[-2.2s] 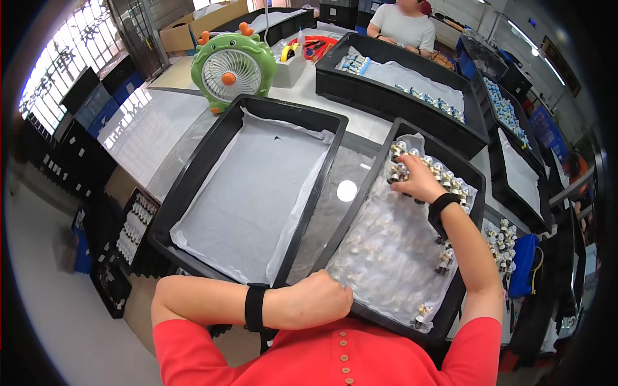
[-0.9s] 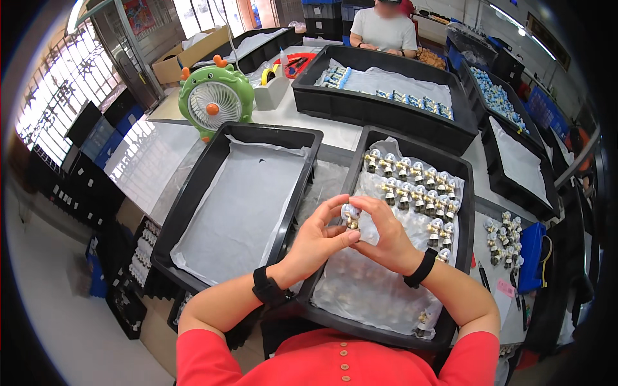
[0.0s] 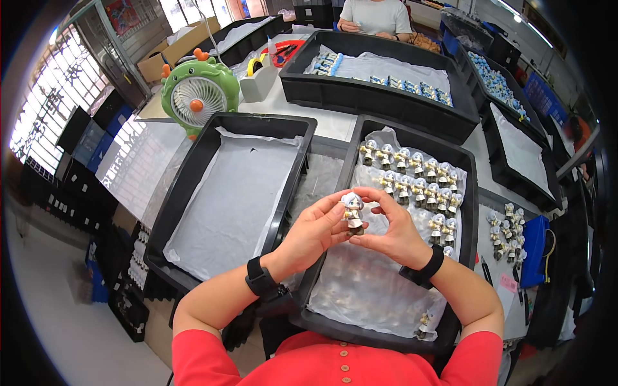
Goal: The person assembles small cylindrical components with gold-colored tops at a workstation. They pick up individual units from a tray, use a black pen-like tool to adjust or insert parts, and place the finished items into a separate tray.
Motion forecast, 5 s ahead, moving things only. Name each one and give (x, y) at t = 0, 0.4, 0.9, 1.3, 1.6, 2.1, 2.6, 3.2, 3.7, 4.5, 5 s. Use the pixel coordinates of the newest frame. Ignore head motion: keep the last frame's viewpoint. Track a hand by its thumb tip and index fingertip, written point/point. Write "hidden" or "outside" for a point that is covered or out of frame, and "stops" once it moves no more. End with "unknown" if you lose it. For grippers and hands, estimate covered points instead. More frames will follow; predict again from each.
left hand: (342, 205)/(354, 192) (343, 208)/(354, 192) (340, 207)/(352, 193) (341, 206)/(355, 192) (343, 209)/(355, 191) (348, 218)/(351, 189) (347, 212)/(351, 190) (346, 214)/(350, 194) (351, 221)/(350, 196) (358, 228)/(350, 192) (357, 227)/(351, 194)

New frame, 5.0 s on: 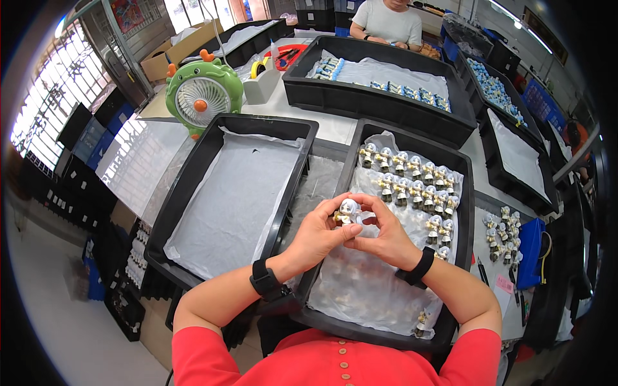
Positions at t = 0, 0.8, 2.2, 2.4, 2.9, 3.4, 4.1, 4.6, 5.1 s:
white and gold figurine: (348, 214) (352, 214) (365, 226) (358, 221) (353, 227) (351, 219) (306, 189) (227, 138) (231, 135)
left hand: (357, 226)/(350, 194) (355, 225)/(351, 196) (357, 230)/(368, 204) (347, 218)/(360, 196) (334, 206)/(357, 205) (334, 205)/(354, 196) (307, 180)/(309, 165) (226, 142)/(222, 140) (229, 141)/(226, 143)
right hand: (347, 245)/(351, 198) (346, 243)/(349, 199) (355, 236)/(356, 197) (355, 238)/(359, 192) (356, 249)/(353, 199) (357, 242)/(354, 196) (365, 232)/(361, 193) (367, 225)/(364, 200) (369, 225)/(365, 202)

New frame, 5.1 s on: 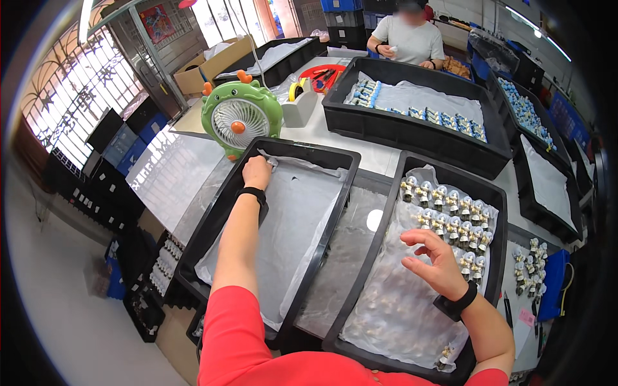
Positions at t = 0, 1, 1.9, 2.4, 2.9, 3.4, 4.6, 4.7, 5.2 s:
left hand: (267, 164)/(263, 166) (269, 187)/(257, 180) (279, 248)/(276, 225) unknown
right hand: (407, 263)/(405, 240) (402, 260)/(399, 246) (396, 260)/(394, 246) (394, 259)/(391, 246) (396, 261)/(394, 249) (393, 262)/(391, 250) (398, 262)/(396, 251) (398, 263)/(395, 252) (414, 242)/(412, 230)

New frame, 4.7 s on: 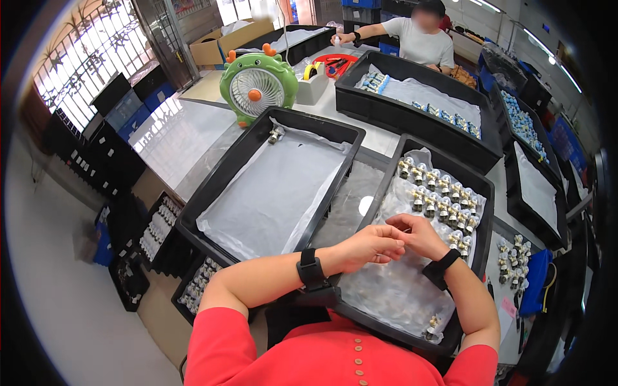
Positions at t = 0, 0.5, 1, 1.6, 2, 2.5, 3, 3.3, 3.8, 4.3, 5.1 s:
white and gold figurine: (418, 198) (418, 198) (418, 197) (396, 217) (397, 229) (398, 234) (405, 243) (401, 241) (393, 230) (390, 225) (390, 223)
black pen-like tool: (491, 288) (491, 288) (491, 288) (491, 288) (491, 288) (491, 288) (491, 288) (487, 294) (499, 225) (417, 225) (402, 231)
left hand: (401, 242)/(404, 242) (400, 243)/(404, 243) (402, 238)/(408, 235) (396, 226)/(396, 198) (395, 237)/(400, 210) (394, 242)/(399, 220) (390, 246)/(396, 223) (392, 247)/(398, 223) (396, 235)/(400, 212) (394, 234)/(394, 210) (392, 234)/(391, 212)
right hand: (391, 232)/(389, 223) (407, 215)/(406, 204) (416, 213)/(420, 183) (395, 241)/(400, 201) (402, 226)/(400, 213) (485, 208)/(478, 210) (468, 294)/(476, 287) (484, 300)/(492, 295) (504, 215)/(497, 195) (416, 239)/(411, 212) (407, 251)/(399, 217)

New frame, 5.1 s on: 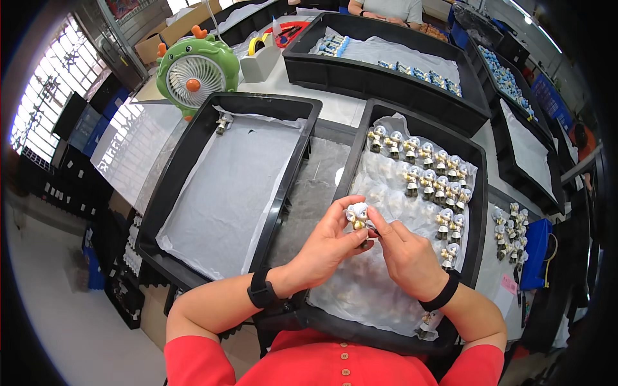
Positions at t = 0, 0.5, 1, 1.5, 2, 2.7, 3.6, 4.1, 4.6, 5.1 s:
white and gold figurine: (359, 223) (359, 223) (359, 223) (359, 223) (359, 223) (359, 223) (359, 222) (359, 223) (367, 218) (374, 223)
black pen-like tool: (377, 233) (378, 232) (377, 231) (378, 230) (378, 231) (378, 231) (378, 230) (378, 231) (398, 224) (434, 250)
left hand: (366, 230)/(363, 200) (366, 230)/(365, 200) (365, 229)/(365, 200) (366, 228)/(365, 200) (366, 228)/(365, 200) (365, 228)/(365, 199) (365, 229)/(365, 200) (366, 228)/(365, 199) (365, 225)/(369, 201) (374, 230)/(376, 208)
right hand: (388, 245)/(373, 208) (388, 243)/(373, 207) (388, 243)/(372, 207) (388, 243)/(373, 207) (389, 243)/(372, 208) (389, 243)/(372, 208) (389, 243)/(372, 208) (388, 242)/(372, 207) (398, 234)/(389, 197) (428, 204)/(415, 181)

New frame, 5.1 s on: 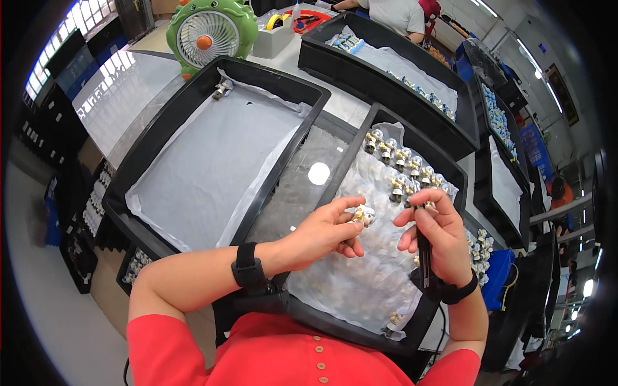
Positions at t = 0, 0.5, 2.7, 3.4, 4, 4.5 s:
black pen-like tool: (424, 251) (452, 230) hidden (408, 264) stops
right hand: (420, 209)/(411, 186) (429, 212)/(408, 205) unknown

